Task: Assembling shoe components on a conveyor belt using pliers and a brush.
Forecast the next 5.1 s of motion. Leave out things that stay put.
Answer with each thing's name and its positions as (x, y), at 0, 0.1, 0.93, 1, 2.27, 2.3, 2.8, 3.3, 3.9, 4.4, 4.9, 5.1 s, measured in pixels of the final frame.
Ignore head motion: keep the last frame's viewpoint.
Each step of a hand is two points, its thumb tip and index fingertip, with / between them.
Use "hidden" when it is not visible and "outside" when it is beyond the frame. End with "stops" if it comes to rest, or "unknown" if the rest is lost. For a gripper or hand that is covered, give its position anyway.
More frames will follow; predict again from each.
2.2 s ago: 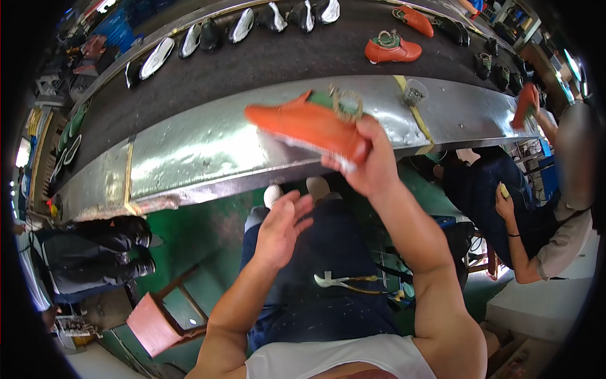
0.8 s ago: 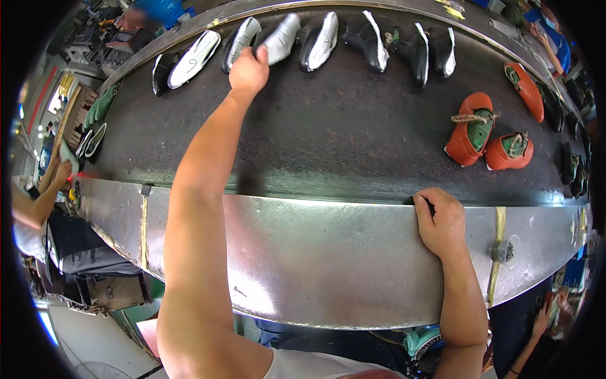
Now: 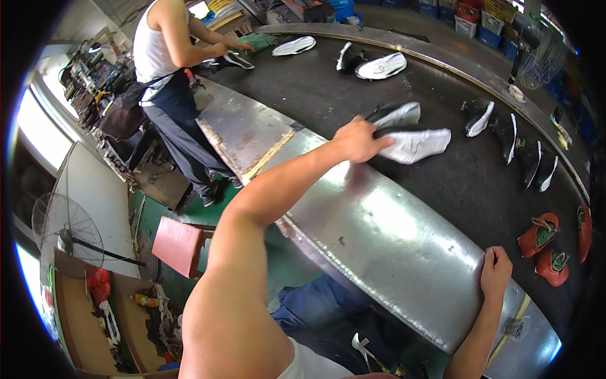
black shoe with white insole: (410, 145) (386, 174) (346, 214) (344, 248) (329, 353) (328, 354) (325, 349) (327, 358) (304, 361) (306, 354) (312, 353) (310, 356)
black shoe with white insole: (392, 117) (368, 142) (304, 192) stops
metal lasting pliers: (367, 354) (367, 354) (367, 354) (367, 354) (367, 354) (367, 354) (367, 354) (348, 361) (361, 342) (366, 329) (366, 335) (380, 338)
left hand: (392, 141)/(370, 138) (358, 168)/(336, 167) (363, 228)/(342, 200) (359, 256)/(345, 228) (341, 342)/(361, 335) (339, 343)/(361, 336) (358, 345)/(374, 325) (361, 347)/(375, 328) (327, 338)/(345, 321) (330, 329)/(345, 317) (337, 328)/(350, 318) (335, 332)/(349, 321)
right hand: (492, 250)/(491, 252) (493, 248)/(492, 250) (379, 347)/(389, 336) (376, 352)/(388, 339) (367, 358)/(384, 341) (369, 357)/(384, 343) (375, 347)/(377, 337) outside/(345, 378) outside/(322, 370) (332, 359)/(340, 353) (328, 371)/(337, 370) (331, 375)/(333, 369)

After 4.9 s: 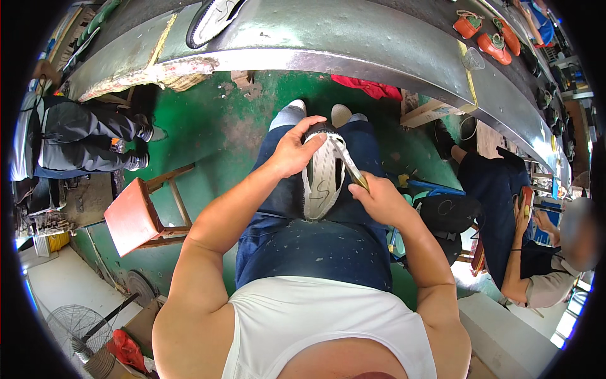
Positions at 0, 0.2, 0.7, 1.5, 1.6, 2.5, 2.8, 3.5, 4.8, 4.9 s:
black shoe with white insole: (323, 172) (324, 173) (331, 178) (333, 176) (337, 176) (344, 173) (347, 172) (344, 174) (341, 178) (337, 178)
metal lasting pliers: (351, 167) (365, 161) (355, 125) (364, 165) (370, 169) (354, 199) (363, 179) (364, 165) (362, 180) (357, 179)
left hand: (324, 138)/(327, 122) (324, 140)/(328, 122) (338, 154)/(340, 130) (319, 186)/(332, 158) (322, 192)/(331, 161) (318, 164)/(321, 161) (332, 176)/(334, 155) (340, 192)/(349, 166) (328, 157)/(338, 154) (326, 158)/(335, 154)
right hand: (353, 187)/(360, 185) (361, 186)/(356, 183) (353, 139)/(349, 142) (350, 185)/(358, 175) (362, 192)/(367, 183) (369, 218)/(366, 194) (375, 195)/(375, 179) (368, 178)/(374, 176) (370, 196)/(374, 187) (364, 198)/(371, 195)

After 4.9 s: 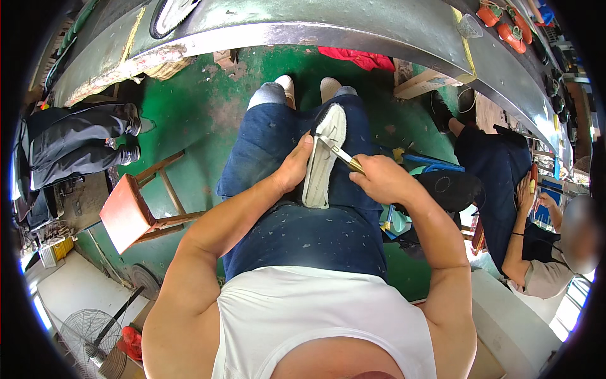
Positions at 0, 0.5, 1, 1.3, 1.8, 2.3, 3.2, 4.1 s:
black shoe with white insole: (324, 155) (323, 153) (326, 154) (325, 155) (326, 154) (335, 161) (333, 157) (314, 57)
metal lasting pliers: (344, 156) (343, 156) (361, 149) (346, 131) (339, 183) (357, 192) (359, 170) (365, 171)
left hand: (310, 136)/(321, 130) (322, 135)/(315, 119) (325, 145)/(332, 126) (326, 141)/(312, 119) (332, 143)/(330, 135) (334, 166)/(321, 137) (330, 189)/(315, 142) (277, 44)/(320, 51)
right hand: (353, 177)/(361, 173) (342, 172)/(339, 175) (362, 153)/(356, 162) (351, 144)/(354, 155) (351, 197)/(358, 186) (361, 210)/(363, 207) (363, 194)/(365, 199) (369, 180)/(360, 188)

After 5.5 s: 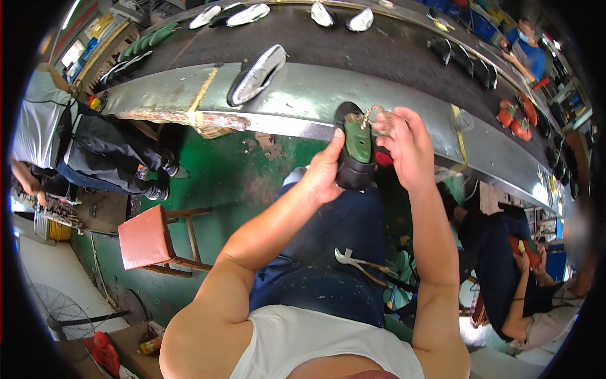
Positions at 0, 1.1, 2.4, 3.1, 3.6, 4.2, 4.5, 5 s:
black shoe with white insole: (355, 147) (357, 146) (395, 54) stops
black shoe with white insole: (257, 76) (257, 76) (257, 76) (247, 95) (322, 238) (340, 225) (335, 229) (332, 231)
metal lasting pliers: (365, 266) (365, 266) (365, 266) (365, 266) (355, 267) (372, 207) (363, 205) (340, 204)
left hand: (334, 128)/(364, 136) (365, 154)/(341, 125) (345, 46)/(334, 43) (246, 102)/(242, 98) (335, 237)/(331, 218) (341, 205)/(333, 208) (336, 210)/(341, 199) (344, 207)/(350, 188)
right hand: (376, 139)/(382, 118) (333, 193)/(371, 144) (402, 133)/(418, 121) (393, 165)/(402, 155) (362, 285)/(366, 263) (353, 221)/(364, 219) (352, 227)/(359, 217) (357, 210)/(356, 194)

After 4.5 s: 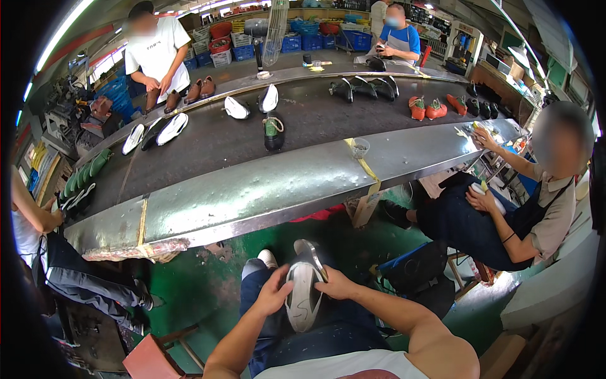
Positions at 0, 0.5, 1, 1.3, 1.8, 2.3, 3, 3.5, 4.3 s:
black shoe with white insole: (303, 295) (298, 298) (296, 299) (301, 298) (299, 296) (291, 302) (292, 300) (290, 301) (297, 302)
metal lasting pliers: (317, 264) (293, 274) (285, 269) (295, 268) (296, 248) (300, 251) (317, 289) (313, 292) (311, 268)
left hand: (293, 281)/(293, 270) (297, 275)/(294, 258) (292, 276)/(291, 260) (299, 273)/(298, 257) (300, 272)/(298, 259) (287, 278)/(283, 263) (284, 279)/(282, 262) (281, 281)/(279, 266) (290, 281)/(288, 264)
right hand: (315, 287)/(317, 276) (306, 273)/(298, 262) (298, 271)/(294, 263) (307, 268)/(302, 261) (303, 265)/(303, 254) (299, 270)/(301, 261) (313, 303)/(309, 302) (314, 303)/(316, 296) (308, 283)/(313, 283)

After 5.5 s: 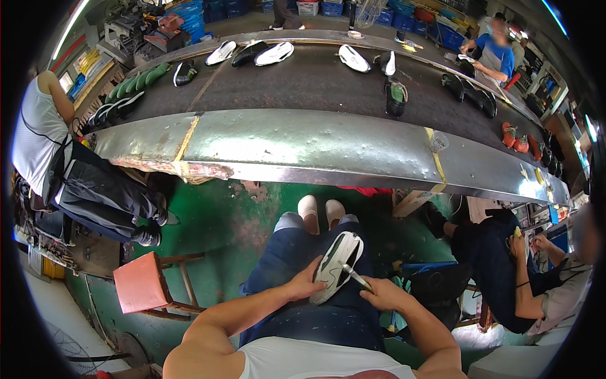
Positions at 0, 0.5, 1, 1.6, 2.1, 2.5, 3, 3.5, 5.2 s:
metal lasting pliers: (358, 278) (344, 284) (353, 264) (361, 246) (354, 261) (352, 270) (376, 270) (355, 272) (365, 245)
left hand: (326, 286)/(323, 258) (318, 255)/(325, 255) (323, 259)/(325, 245) (337, 269)/(346, 250) (326, 273)/(320, 262) (318, 282)/(318, 251) (346, 239)/(343, 226) (331, 254)/(323, 258) (345, 249)/(338, 245)
right hand: (361, 292)/(363, 282) (348, 295)/(350, 287) (357, 277)/(360, 268) (364, 258)/(367, 257) (354, 272)/(359, 273) (353, 284)/(356, 283) (367, 286)/(368, 282) (357, 285)/(353, 285) (365, 255)/(365, 261)

